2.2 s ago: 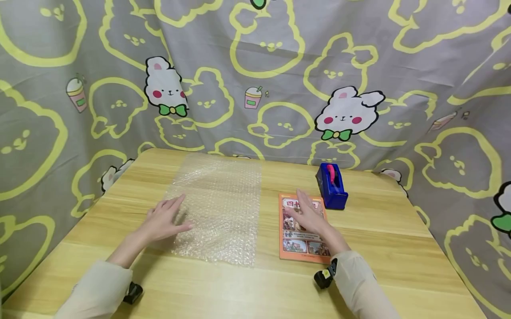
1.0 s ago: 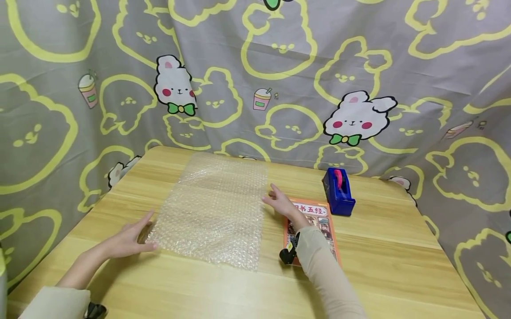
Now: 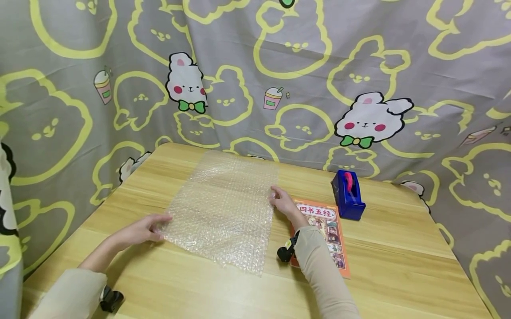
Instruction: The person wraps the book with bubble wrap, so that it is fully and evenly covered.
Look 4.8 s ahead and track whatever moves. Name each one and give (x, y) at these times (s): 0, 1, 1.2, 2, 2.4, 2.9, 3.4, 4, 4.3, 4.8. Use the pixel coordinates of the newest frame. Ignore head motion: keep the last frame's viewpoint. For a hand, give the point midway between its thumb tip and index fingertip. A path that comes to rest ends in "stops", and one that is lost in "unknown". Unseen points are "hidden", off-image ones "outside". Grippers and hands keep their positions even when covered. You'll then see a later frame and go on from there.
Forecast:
left hand: (167, 230) (165, 224) (164, 223) (164, 219) (165, 215) (167, 209) (169, 206) stops
right hand: (271, 194) (272, 195) (273, 197) (274, 202) (272, 210) (273, 211) (274, 211) (273, 210) (276, 203) (277, 205)

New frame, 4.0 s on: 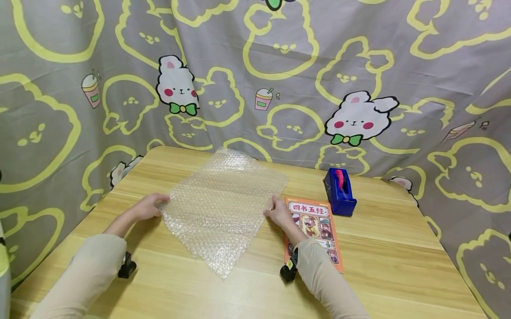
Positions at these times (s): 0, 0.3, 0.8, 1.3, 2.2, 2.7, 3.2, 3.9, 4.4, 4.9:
left hand: (162, 209) (162, 210) (161, 208) (162, 202) (209, 197) (226, 198) (238, 200) (256, 203) (274, 210) (289, 219)
right hand: (266, 210) (269, 203) (270, 204) (271, 202) (275, 206) (288, 209) (295, 212) (307, 214) (317, 217) (327, 221)

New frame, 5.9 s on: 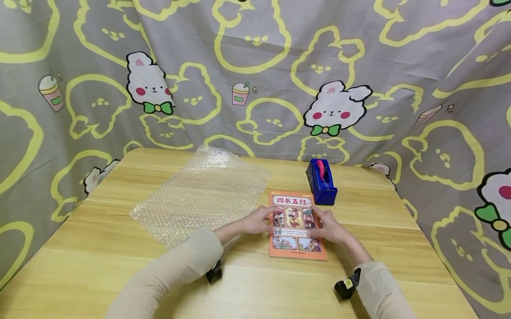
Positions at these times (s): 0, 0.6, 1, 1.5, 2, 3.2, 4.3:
orange illustrated book: (295, 223) (295, 223) (295, 222) (292, 216) (288, 216) (267, 211) (240, 205)
left hand: (280, 222) (278, 216) (281, 215) (277, 204) (270, 205) (246, 207) (219, 203)
right hand: (311, 220) (310, 220) (310, 222) (310, 215) (308, 211) (285, 205) (257, 199)

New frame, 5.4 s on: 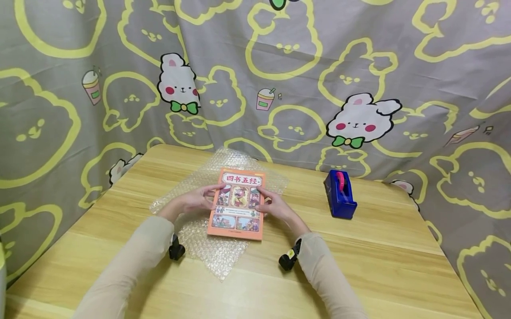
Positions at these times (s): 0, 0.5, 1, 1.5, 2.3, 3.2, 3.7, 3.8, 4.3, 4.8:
orange illustrated book: (238, 202) (233, 197) (228, 196) stops
left hand: (219, 197) (215, 192) (211, 191) (209, 190) (208, 193) (206, 203) stops
right hand: (256, 197) (251, 192) (246, 191) stops

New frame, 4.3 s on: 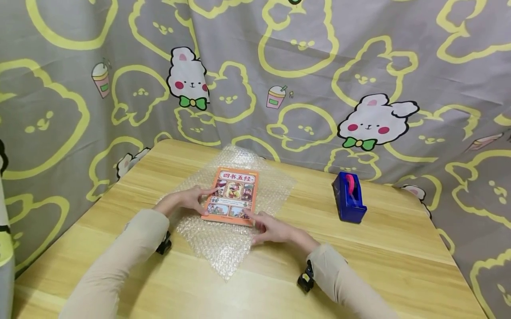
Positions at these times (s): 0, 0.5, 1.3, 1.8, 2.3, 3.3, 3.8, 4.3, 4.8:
clear bubble wrap sheet: (229, 207) (229, 207) (230, 193) stops
right hand: (247, 226) (243, 237) (245, 213) (254, 218) (247, 213) (240, 209) stops

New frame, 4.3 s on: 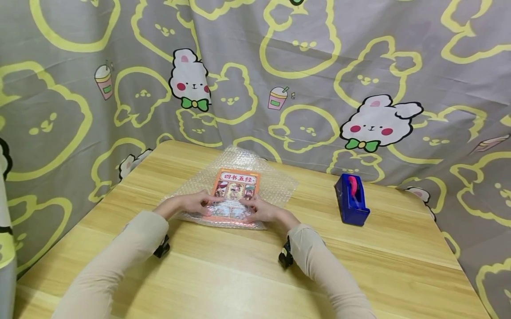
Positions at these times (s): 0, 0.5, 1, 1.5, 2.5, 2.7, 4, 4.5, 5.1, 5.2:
right hand: (241, 211) (241, 210) (243, 205) (246, 201) (268, 175) (268, 169) (259, 161) (249, 164) (239, 169) (238, 174)

